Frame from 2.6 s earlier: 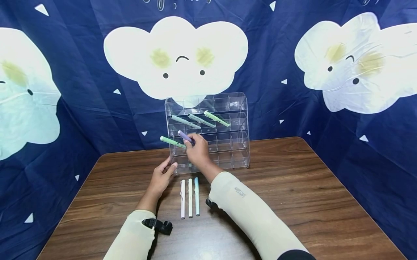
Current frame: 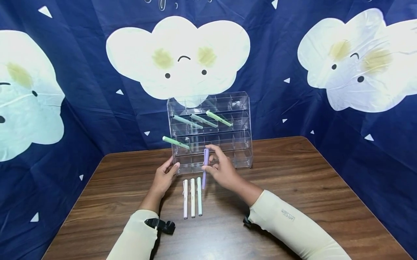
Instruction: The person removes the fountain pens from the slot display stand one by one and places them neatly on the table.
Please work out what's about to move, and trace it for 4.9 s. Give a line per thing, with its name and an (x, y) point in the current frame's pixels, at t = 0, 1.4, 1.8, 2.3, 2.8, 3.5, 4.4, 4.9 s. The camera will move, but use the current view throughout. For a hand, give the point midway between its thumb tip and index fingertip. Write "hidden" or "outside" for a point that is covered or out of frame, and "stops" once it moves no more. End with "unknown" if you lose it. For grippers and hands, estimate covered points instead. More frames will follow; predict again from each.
purple fountain pen: (205, 168) (207, 192) (206, 194) (206, 196) (207, 197) (207, 197) (206, 200) (206, 200)
right hand: (198, 158) (198, 181) (197, 183) (197, 186) (197, 186) (198, 184) (200, 185) (196, 178)

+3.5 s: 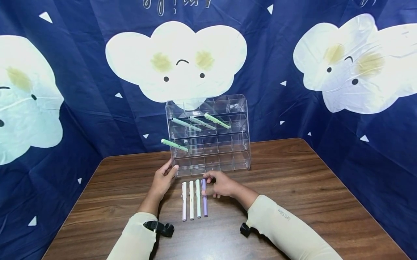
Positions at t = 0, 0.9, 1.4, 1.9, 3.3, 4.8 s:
right hand: (197, 186) (199, 187) (194, 179) (189, 166) (169, 143) (168, 143)

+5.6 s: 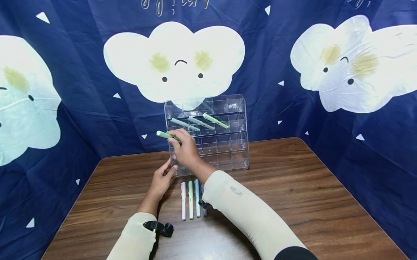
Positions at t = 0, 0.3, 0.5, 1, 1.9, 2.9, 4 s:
bright green fountain pen: (171, 138) (172, 135) (173, 138) (182, 149) (200, 169) (211, 182) (211, 194)
right hand: (161, 135) (161, 135) (164, 138) (173, 150) (191, 154) (204, 172) (204, 183)

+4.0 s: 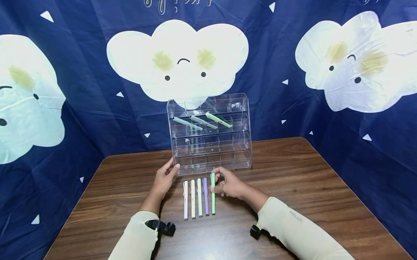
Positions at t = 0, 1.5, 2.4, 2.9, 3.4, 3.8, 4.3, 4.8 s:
right hand: (206, 183) (203, 185) (205, 183) (208, 184) (211, 182) (212, 172) (216, 146) (217, 125)

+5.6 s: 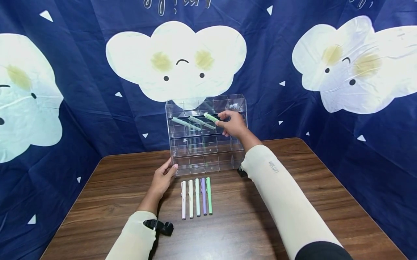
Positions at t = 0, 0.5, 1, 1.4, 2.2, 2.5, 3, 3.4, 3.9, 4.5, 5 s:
pale green fountain pen: (217, 121) (217, 121) (217, 121) (215, 120) (217, 109) (217, 108) (216, 110) (218, 122) (221, 133) (223, 151) (222, 165)
right hand: (210, 119) (209, 120) (208, 120) (208, 120) (209, 107) (209, 104) (210, 110) (211, 122) (215, 134) (217, 144) (214, 152)

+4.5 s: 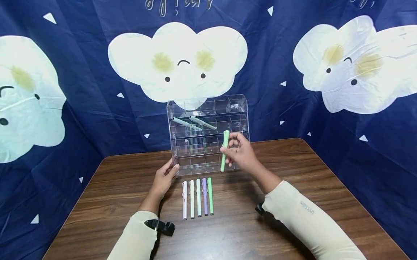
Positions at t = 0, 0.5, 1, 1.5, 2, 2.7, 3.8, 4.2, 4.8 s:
pale green fountain pen: (224, 151) (223, 166) (222, 177) (218, 184) (217, 189) (219, 192) (217, 195) stops
right hand: (218, 144) (215, 153) (213, 164) (209, 171) (208, 177) (209, 179) stops

